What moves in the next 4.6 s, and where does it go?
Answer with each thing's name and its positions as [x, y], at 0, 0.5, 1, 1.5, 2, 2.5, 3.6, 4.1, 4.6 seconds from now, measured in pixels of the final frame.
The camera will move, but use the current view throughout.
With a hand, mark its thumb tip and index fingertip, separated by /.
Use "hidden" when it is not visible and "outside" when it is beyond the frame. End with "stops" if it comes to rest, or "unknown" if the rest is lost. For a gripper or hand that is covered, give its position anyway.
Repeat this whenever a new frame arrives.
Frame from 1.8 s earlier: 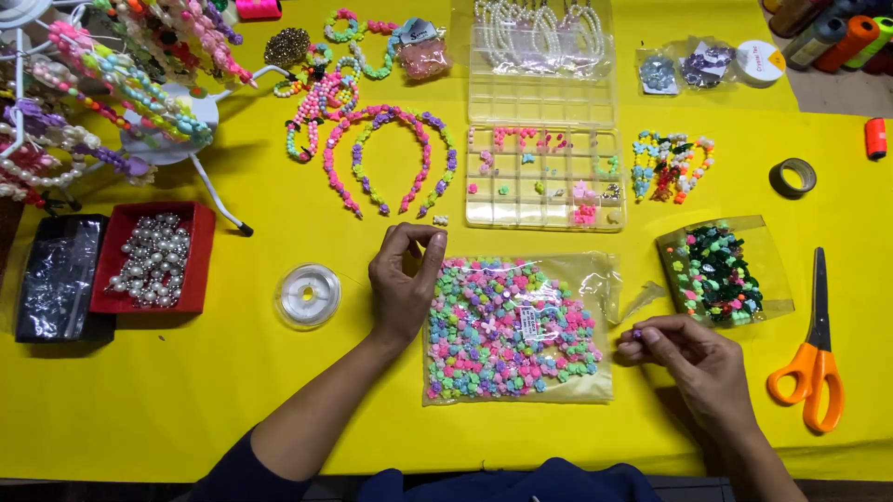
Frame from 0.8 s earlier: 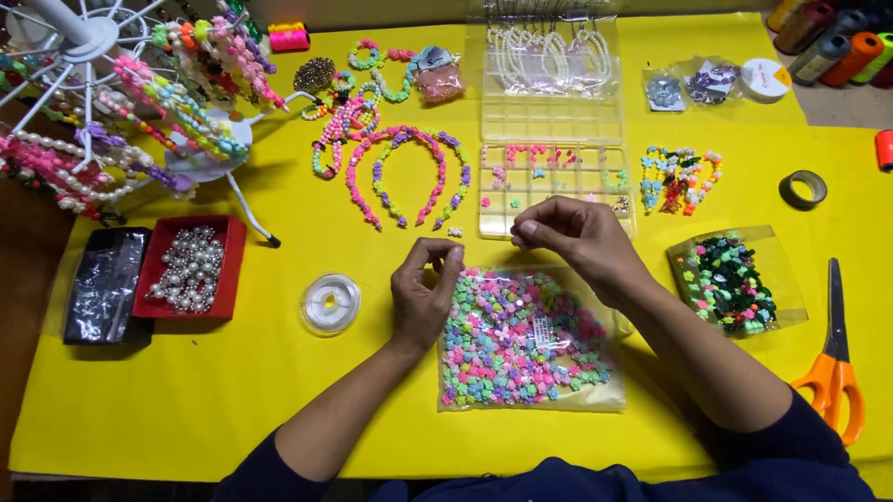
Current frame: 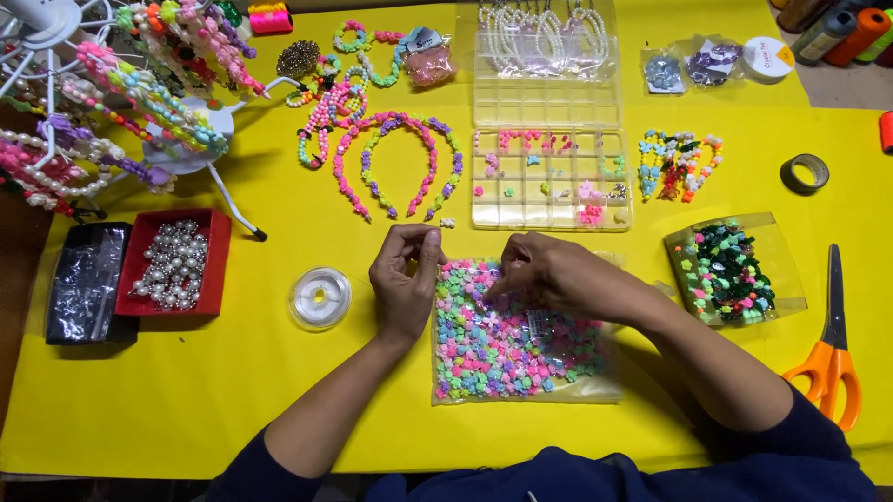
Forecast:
string of purple beads: [483, 296] [484, 297] [485, 296] [488, 297] [516, 252] [568, 223] [543, 346] [523, 320] [512, 323]
left hand: [432, 237]/[439, 234] [434, 238]/[440, 234] [433, 237]/[440, 234] [434, 237]/[440, 234] [458, 233]/[458, 237] [470, 205]/[472, 206] [460, 294]/[456, 305] [447, 290]/[449, 292] [444, 286]/[446, 289]
right hand: [524, 277]/[490, 296] [526, 275]/[497, 289] [554, 257]/[541, 269] [554, 276]/[549, 279] [582, 251]/[578, 246] [649, 203]/[655, 194] [619, 326]/[615, 321] [576, 286]/[573, 286] [572, 278]/[566, 273]

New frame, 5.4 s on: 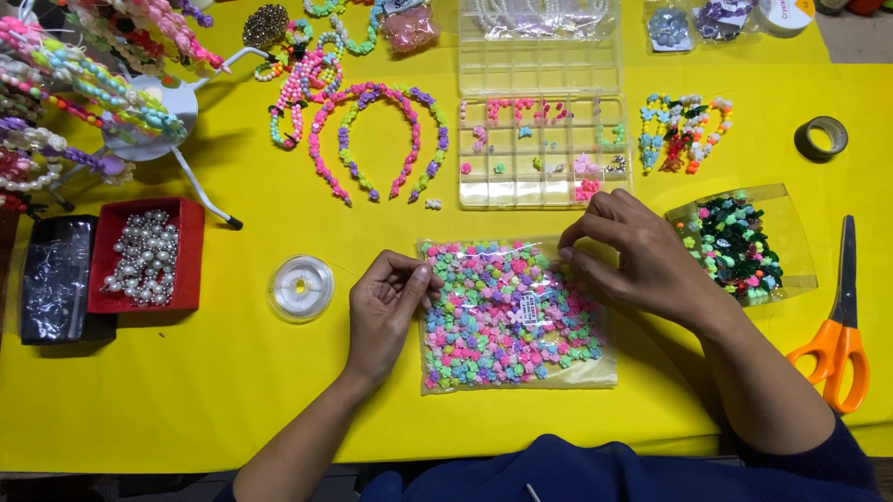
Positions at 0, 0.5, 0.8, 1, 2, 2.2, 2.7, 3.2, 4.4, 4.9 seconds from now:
string of purple beads: [502, 310] [502, 309] [502, 309] [499, 309] [510, 270] [507, 269] [505, 273] [505, 276] [507, 289] [504, 285]
left hand: [423, 271]/[427, 273] [425, 270]/[430, 272] [433, 272]/[438, 277] [451, 264]/[451, 270] [490, 277]/[496, 282] [492, 278]/[496, 280] [491, 280]/[494, 282] [494, 282]/[494, 286] [499, 287]/[503, 284] [493, 287]/[496, 277]
right hand: [567, 252]/[564, 250] [569, 256]/[565, 254] [569, 249]/[565, 247] [592, 227]/[559, 218] [535, 264]/[522, 253] [529, 273]/[518, 253] [527, 277]/[517, 253] [523, 284]/[516, 259] [520, 292]/[510, 264] [510, 272]/[508, 267]

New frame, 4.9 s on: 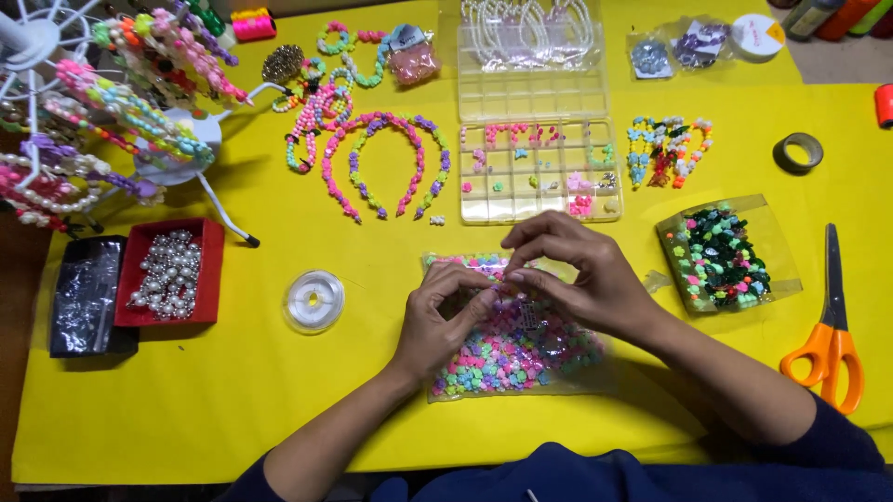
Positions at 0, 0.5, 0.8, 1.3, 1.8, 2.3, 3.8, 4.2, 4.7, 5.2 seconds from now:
string of purple beads: [504, 289] [505, 289] [505, 280] [514, 275] [516, 255] [508, 238] [532, 262] [539, 264] [527, 249] [527, 251]
left hand: [494, 292]/[496, 283] [484, 288]/[500, 284] [476, 282]/[493, 277] [480, 274]/[498, 268] [538, 223]/[554, 180] [439, 169]/[555, 198] [477, 201]/[576, 222] [527, 239]/[574, 213] [529, 246]/[556, 215] [481, 189]/[556, 216]
right hand: [509, 276]/[507, 271] [512, 256]/[505, 247] [561, 274]/[549, 270] [581, 256]/[573, 259] [523, 240]/[507, 225] [533, 196]/[519, 184] [552, 199]/[542, 204] [555, 175]/[550, 175] [558, 165]/[550, 161] [555, 172]/[548, 169]

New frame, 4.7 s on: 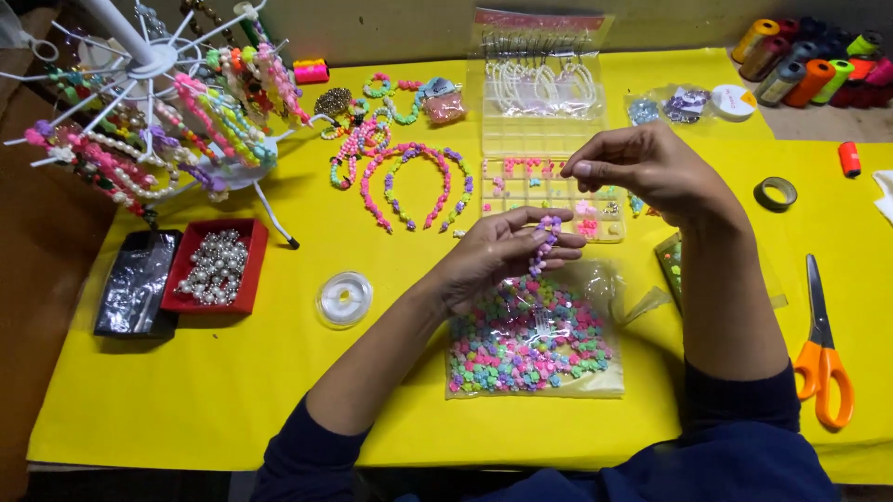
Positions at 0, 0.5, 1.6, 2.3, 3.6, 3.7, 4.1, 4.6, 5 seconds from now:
string of purple beads: [544, 243] [544, 245] [547, 232] [519, 274] [534, 311] [536, 313] [542, 346] [538, 318] [528, 306]
left hand: [548, 234]/[569, 216] [509, 186]/[569, 216] [517, 186]/[570, 209] [484, 232]/[546, 251] [530, 326]/[551, 297] [528, 327]/[551, 302] [519, 305]/[551, 314] [531, 299]/[536, 290] [530, 282]/[531, 285]
right hand: [572, 173]/[564, 171] [569, 179]/[563, 177] [572, 160]/[562, 158] [533, 224]/[524, 224] [542, 278]/[532, 287] [550, 273]/[541, 284] [542, 298]/[540, 309] [532, 272]/[529, 283] [525, 260]/[522, 268]

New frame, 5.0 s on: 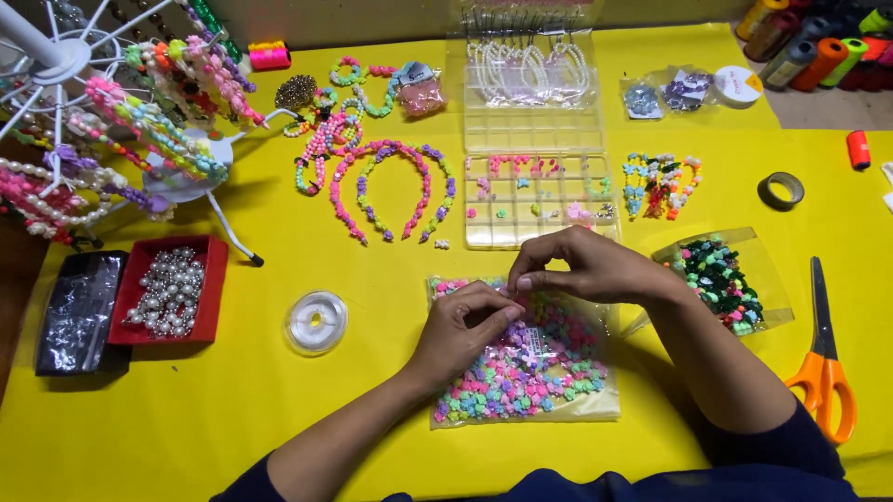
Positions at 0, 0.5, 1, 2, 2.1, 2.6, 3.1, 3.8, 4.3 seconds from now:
string of purple beads: [518, 336] [511, 330] [508, 328] [492, 295] [494, 295] [500, 296] [496, 302] [492, 295] [505, 306]
left hand: [519, 309]/[521, 310] [506, 309]/[505, 300] [493, 300]/[499, 295] [479, 287]/[489, 295] [480, 287]/[490, 298] [484, 292]/[494, 298] [485, 297]/[493, 297] [481, 291]/[484, 297] [498, 310]/[499, 313]
right hand: [513, 286]/[510, 293] [607, 153]/[610, 143] [600, 163]/[592, 158] [501, 298]/[493, 293] [505, 296]/[495, 290] [520, 290]/[516, 284] [512, 321]/[503, 313] [512, 321]/[503, 312] [516, 289]/[502, 292]

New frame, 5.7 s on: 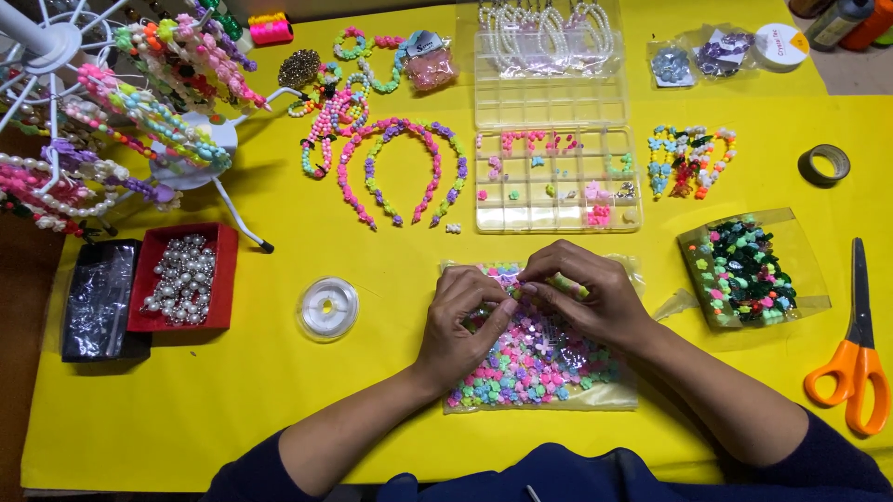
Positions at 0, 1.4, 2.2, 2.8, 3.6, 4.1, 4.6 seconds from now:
string of purple beads: [516, 300] [516, 301] [524, 304] [506, 284] [513, 300] [519, 304] [520, 304]
left hand: [512, 302]/[513, 306] [506, 297]/[517, 289] [509, 300]/[519, 296] [480, 281]/[487, 270] [473, 281]/[467, 254] [474, 281]/[456, 247] [485, 293]/[492, 285]
right hand: [529, 284]/[520, 279] [538, 296]/[523, 288] [542, 281]/[536, 281] [529, 275]/[529, 271] [525, 283]/[527, 285] [531, 274]/[528, 269] [539, 267]/[532, 272]

